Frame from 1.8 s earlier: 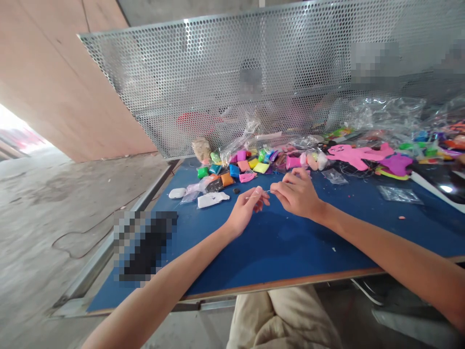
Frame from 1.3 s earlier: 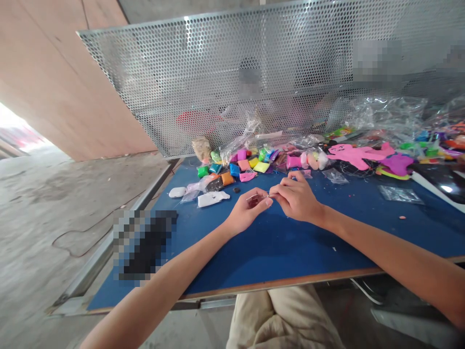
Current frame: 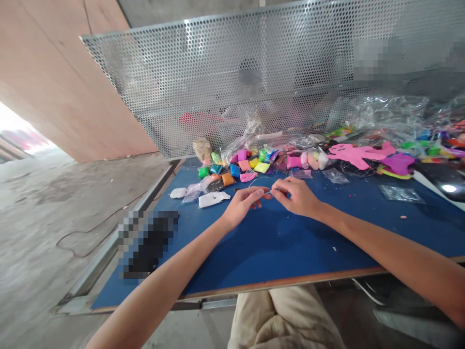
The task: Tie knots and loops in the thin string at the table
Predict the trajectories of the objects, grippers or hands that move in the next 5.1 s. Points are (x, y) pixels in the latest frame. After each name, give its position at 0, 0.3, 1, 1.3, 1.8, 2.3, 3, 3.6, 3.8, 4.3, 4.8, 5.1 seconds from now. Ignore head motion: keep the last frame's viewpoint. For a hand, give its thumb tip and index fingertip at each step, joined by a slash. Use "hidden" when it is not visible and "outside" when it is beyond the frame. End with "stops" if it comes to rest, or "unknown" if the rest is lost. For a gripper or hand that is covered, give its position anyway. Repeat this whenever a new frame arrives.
thin white string: (262, 186) (263, 188) (263, 198) (262, 198) (264, 189) (265, 187) (265, 186) (265, 189) (266, 189) (266, 188) (263, 186) (263, 186)
left hand: (263, 191)/(270, 191) (267, 196)/(270, 190) (269, 202)/(268, 194) (269, 205)/(269, 194) (267, 199)/(265, 199) (266, 197)/(265, 190) (261, 193)/(266, 195) (264, 191)/(265, 198) (267, 194)/(266, 200) (269, 201)/(267, 202) (265, 209)/(266, 208) (266, 209)/(269, 204)
right hand: (272, 193)/(274, 194) (271, 195)/(272, 197) (269, 204)/(271, 200) (270, 200)/(273, 203) (270, 194)/(272, 202) (271, 194)/(272, 199) (273, 194)/(273, 199) (274, 193)/(271, 193) (274, 192)/(273, 196) (272, 194)/(273, 199) (269, 202)/(271, 208) (270, 204)/(273, 209)

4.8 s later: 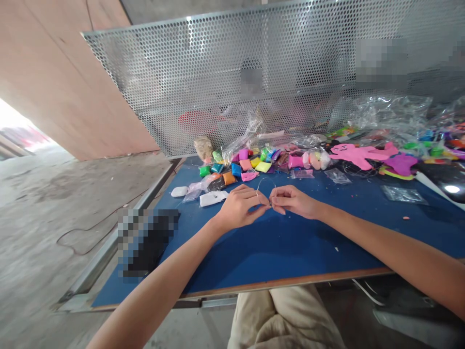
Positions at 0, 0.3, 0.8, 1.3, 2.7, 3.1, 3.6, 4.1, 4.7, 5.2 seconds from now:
thin white string: (266, 184) (266, 184) (269, 185) (270, 191) (264, 201) (266, 204) (270, 193) (269, 187) (267, 186) (268, 183)
left hand: (267, 208)/(268, 207) (268, 208)/(272, 203) (265, 203)/(275, 202) (269, 194)/(270, 190) (265, 187)/(270, 197) (269, 192)/(269, 198) (269, 196)/(269, 197) (266, 192)/(267, 189) stops
right hand: (272, 201)/(274, 207) (272, 203)/(276, 208) (274, 201)/(280, 207) (277, 194)/(272, 193) (278, 193)/(270, 192) (278, 192)/(271, 193) (275, 191)/(274, 194) (273, 188)/(274, 196) stops

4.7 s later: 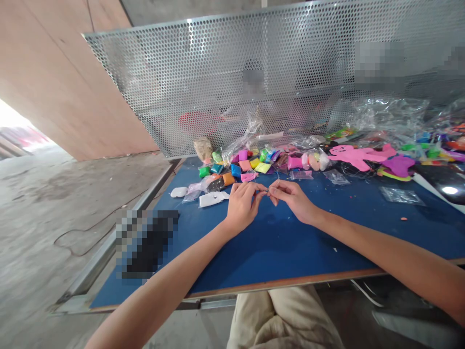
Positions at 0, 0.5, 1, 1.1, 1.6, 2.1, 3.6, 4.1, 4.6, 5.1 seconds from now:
thin white string: (267, 187) (267, 184) (265, 201) (265, 203) (264, 205) (265, 200) (262, 182) (271, 193) (264, 206) (261, 208)
left hand: (264, 193)/(265, 192) (266, 194)/(267, 193) (267, 192)/(269, 189) (268, 194)/(271, 190) (269, 192)/(271, 192) (268, 192)/(270, 193) (257, 184)/(256, 184) (265, 195)/(262, 177) (267, 191)/(269, 198) (261, 183)/(257, 198)
right hand: (271, 190)/(271, 197) (271, 191)/(273, 199) (276, 195)/(269, 192) (276, 197)/(270, 193) (278, 195)/(273, 195) (274, 195)/(275, 197) (270, 193)/(267, 195) (280, 187)/(287, 197) (279, 183)/(279, 193) (275, 184)/(275, 191)

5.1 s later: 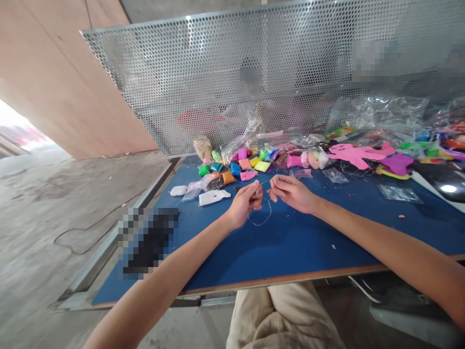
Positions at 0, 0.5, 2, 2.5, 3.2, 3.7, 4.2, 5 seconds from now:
thin white string: (261, 206) (258, 199) (268, 200) (268, 200) (262, 189) (261, 188) (260, 188) (255, 192)
left hand: (260, 181)/(257, 196) (267, 193)/(267, 191) (263, 230)/(266, 196) (266, 215)/(267, 190) (262, 198)/(264, 194) (263, 194)/(260, 192) (259, 192)/(256, 190) (237, 175)/(238, 183)
right hand: (274, 182)/(275, 189) (274, 186)/(273, 192) (328, 241)/(325, 241) (285, 213)/(273, 200) (268, 182)/(263, 183) (264, 179)/(261, 177) (265, 182)/(261, 183) (267, 193)/(272, 197)

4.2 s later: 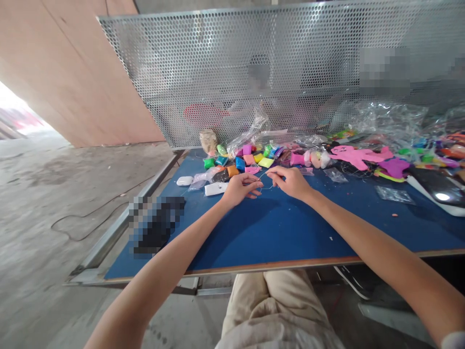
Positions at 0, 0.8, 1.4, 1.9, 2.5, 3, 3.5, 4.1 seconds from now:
thin white string: (264, 181) (259, 185) (258, 191) (245, 186) (252, 190) (261, 196) (265, 176) (262, 187)
left hand: (264, 184)/(260, 183) (244, 167)/(244, 175) (244, 167)/(246, 165) (247, 170)/(244, 177) (250, 171)/(249, 175) (256, 179)/(256, 179) (253, 172)/(259, 175) (260, 181)/(257, 178)
right hand: (270, 175)/(266, 176) (270, 187)/(275, 190) (271, 183)/(275, 192) (268, 180)/(262, 180) (260, 185)/(256, 192) (267, 188)/(259, 186) (272, 174)/(269, 171) (267, 179)/(265, 178)

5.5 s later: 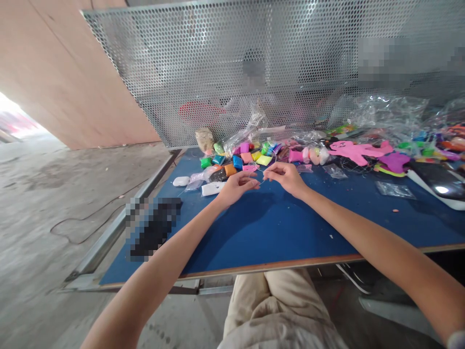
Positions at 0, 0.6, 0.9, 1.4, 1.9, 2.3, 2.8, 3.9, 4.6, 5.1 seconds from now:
thin white string: (262, 180) (254, 192) (254, 196) (258, 178) (259, 179) (260, 176) (260, 175) (262, 172) (269, 177) (271, 182)
left hand: (258, 181)/(258, 176) (247, 177)/(248, 174) (250, 176)/(250, 169) (251, 186)/(252, 181) (254, 190)/(254, 187) (253, 184)/(254, 184) (257, 182)/(259, 183) (253, 173)/(254, 175) (259, 182)/(258, 184) (266, 190)/(262, 192)
right hand: (266, 174)/(265, 176) (263, 182)/(261, 186) (261, 188)/(260, 191) (270, 177)/(270, 181) (267, 181)/(265, 182) (269, 170)/(267, 174) (269, 174)/(264, 175) unknown

